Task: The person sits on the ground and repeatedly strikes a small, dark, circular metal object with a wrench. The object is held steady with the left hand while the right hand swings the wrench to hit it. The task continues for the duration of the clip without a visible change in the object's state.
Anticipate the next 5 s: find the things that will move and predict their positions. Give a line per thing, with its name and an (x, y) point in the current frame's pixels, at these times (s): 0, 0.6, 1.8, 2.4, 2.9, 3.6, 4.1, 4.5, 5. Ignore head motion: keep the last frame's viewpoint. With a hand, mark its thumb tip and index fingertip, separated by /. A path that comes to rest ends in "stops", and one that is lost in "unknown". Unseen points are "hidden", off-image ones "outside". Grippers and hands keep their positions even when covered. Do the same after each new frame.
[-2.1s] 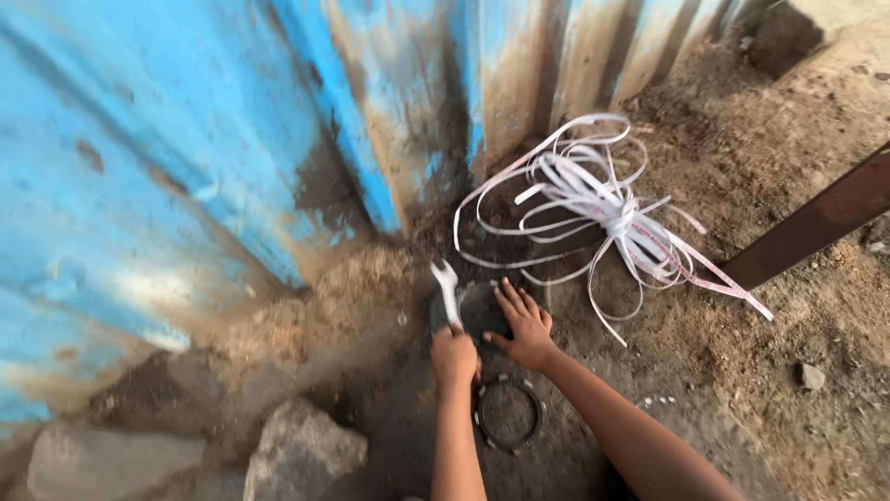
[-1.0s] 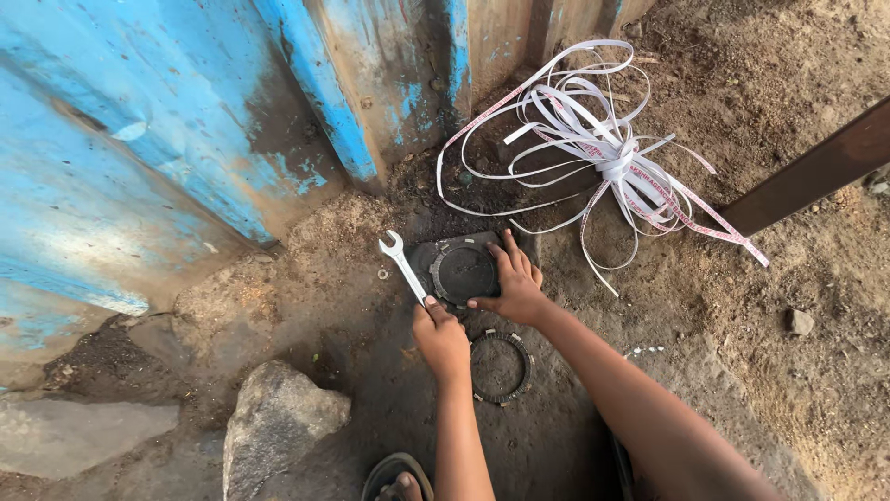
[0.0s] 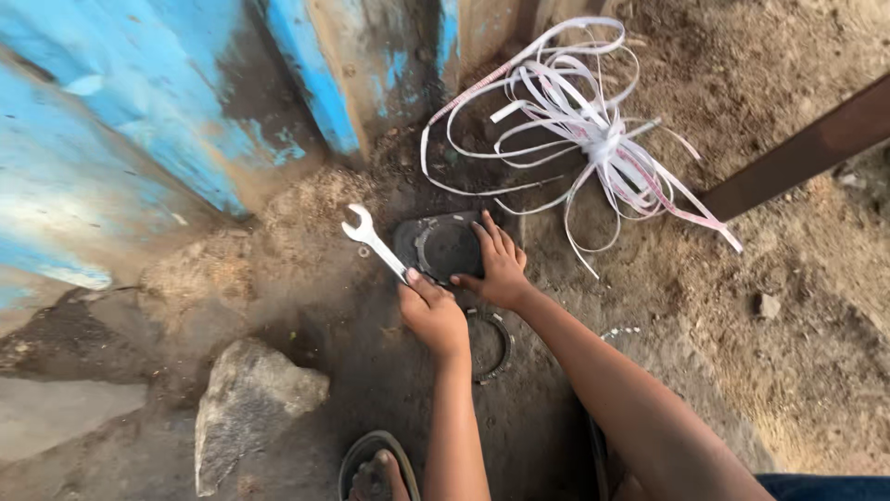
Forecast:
silver open-ended wrench: (381, 249) (427, 251) (486, 208) (475, 216) (505, 210) (493, 217) (470, 204) (463, 206) (465, 220)
left hand: (420, 273)/(438, 286) (436, 266)/(461, 287) (482, 260)/(485, 267) (439, 256)/(432, 255) (481, 245)/(429, 213) (468, 274)/(408, 222) (474, 270)/(413, 220) stops
right hand: (456, 282)/(477, 221) (456, 283)/(475, 223) (478, 204)/(463, 209) (479, 246)/(467, 250) (512, 234)/(502, 245) (503, 245)/(492, 249) (491, 232)/(500, 234) (487, 231)/(492, 244) (486, 239)/(495, 250)

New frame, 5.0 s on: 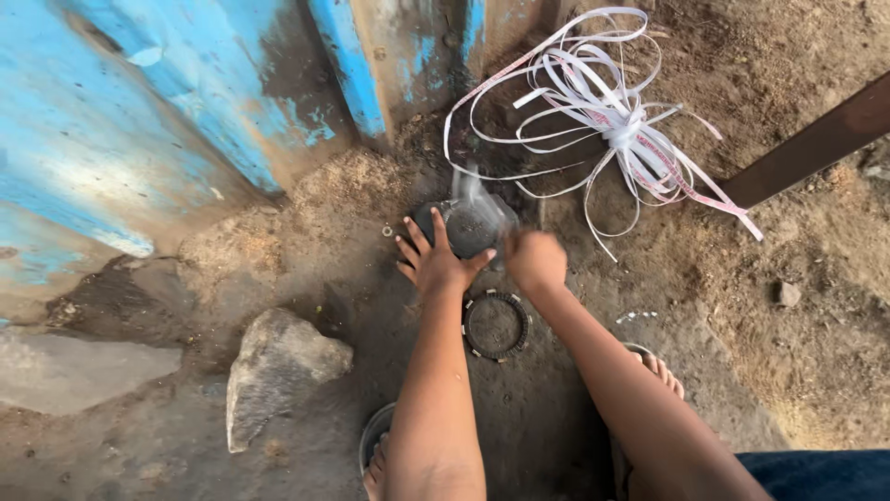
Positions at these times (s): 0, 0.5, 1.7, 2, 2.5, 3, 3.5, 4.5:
silver open-ended wrench: (484, 207) (488, 205) (475, 202) (474, 221) (493, 178) (465, 213) (477, 197) (479, 220)
right hand: (504, 226)/(512, 237) (504, 227)/(507, 238) (490, 233)/(506, 244) (487, 238)/(508, 246) (507, 206)/(518, 221) (482, 226)/(507, 239) (488, 224)/(493, 225) (490, 229)/(513, 232)

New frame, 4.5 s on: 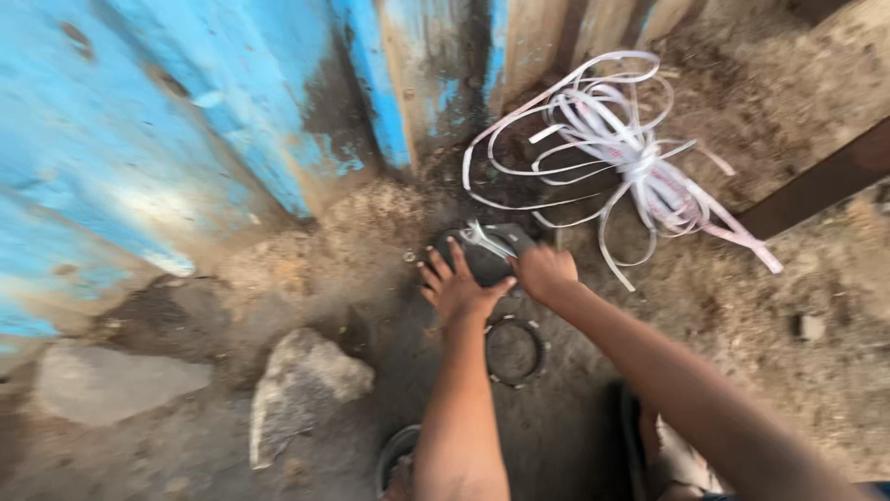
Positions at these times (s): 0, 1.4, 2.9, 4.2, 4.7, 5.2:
silver open-ended wrench: (496, 248) (494, 231) (481, 256) (497, 218) (509, 211) (490, 243)
left hand: (515, 283)/(447, 236) (516, 287)/(446, 238) (511, 287)/(433, 243) (509, 286)/(435, 254) (511, 283)/(454, 245) (511, 283)/(452, 243)
right hand: (507, 257)/(529, 260) (508, 246)/(528, 258) (491, 266)/(514, 274) (501, 231)/(518, 249) (515, 228)/(530, 234) (498, 253)/(519, 260)

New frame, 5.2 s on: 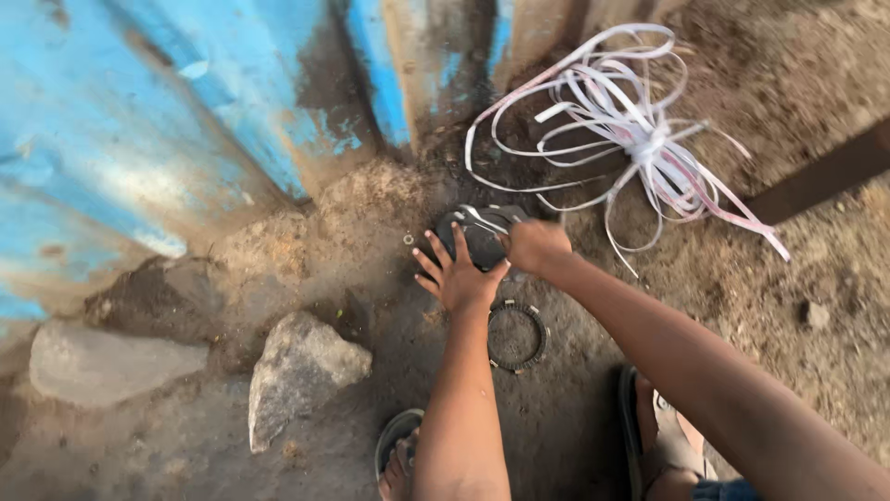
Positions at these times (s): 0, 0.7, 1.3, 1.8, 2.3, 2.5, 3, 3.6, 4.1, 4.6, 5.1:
silver open-ended wrench: (491, 225) (491, 195) (482, 207) (497, 204) (515, 165) (508, 188) (501, 206) (546, 228) (521, 163) (501, 230) (513, 162)
right hand: (499, 235)/(520, 243) (505, 206)/(517, 220) (500, 234)/(493, 225) (513, 216)/(526, 220) (526, 184)/(535, 202) (522, 221)/(529, 230) (513, 223)/(528, 232) (537, 238)/(531, 223) (533, 193)/(538, 208) (509, 235)/(528, 242) (523, 194)/(529, 207)

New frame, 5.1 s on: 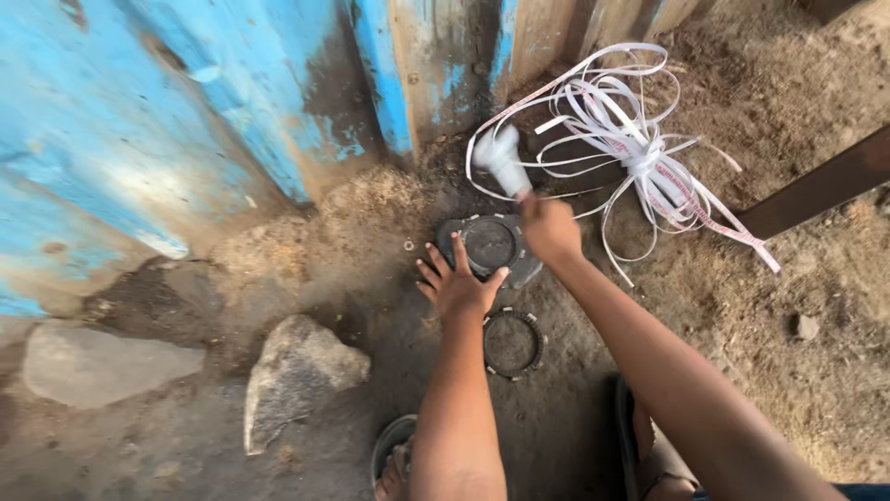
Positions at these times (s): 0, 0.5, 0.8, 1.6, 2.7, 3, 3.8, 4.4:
silver open-ended wrench: (512, 173) (495, 216) (536, 181) (493, 239) (519, 174) (496, 229) (545, 163) (500, 209)
right hand: (521, 204)/(526, 217) (516, 240)/(524, 242) (541, 212)/(544, 219) (513, 244)/(527, 246) (528, 211)/(535, 216) (515, 229)/(528, 236) (539, 207)/(542, 220) (507, 235)/(513, 239)

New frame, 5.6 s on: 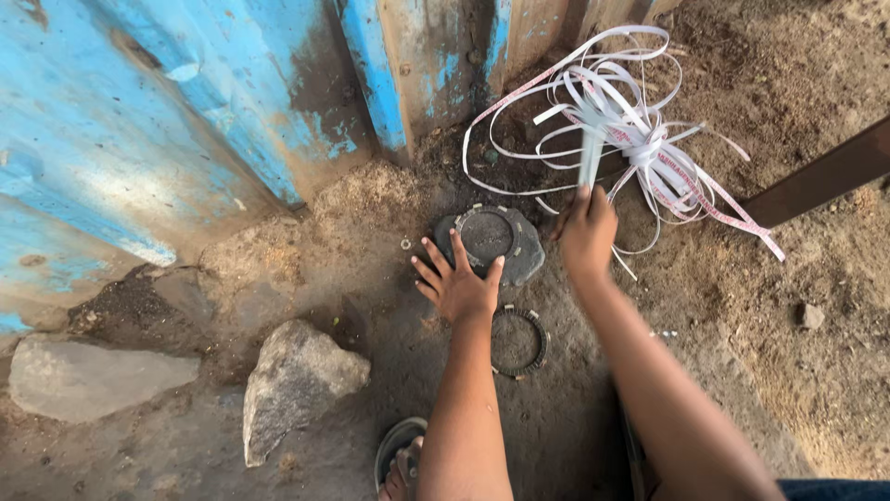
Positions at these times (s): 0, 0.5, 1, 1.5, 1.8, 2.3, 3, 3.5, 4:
silver open-ended wrench: (590, 157) (544, 177) (499, 232) (493, 224) (498, 234) (510, 185) (504, 184) (537, 166) (550, 198)
right hand: (580, 195)/(567, 211) (540, 212)/(542, 228) (514, 261)/(523, 251) (512, 232)/(527, 240) (514, 249)/(527, 261) (526, 215)/(531, 228) (522, 231)/(528, 233) (528, 211)/(534, 219) (543, 223)/(534, 216)

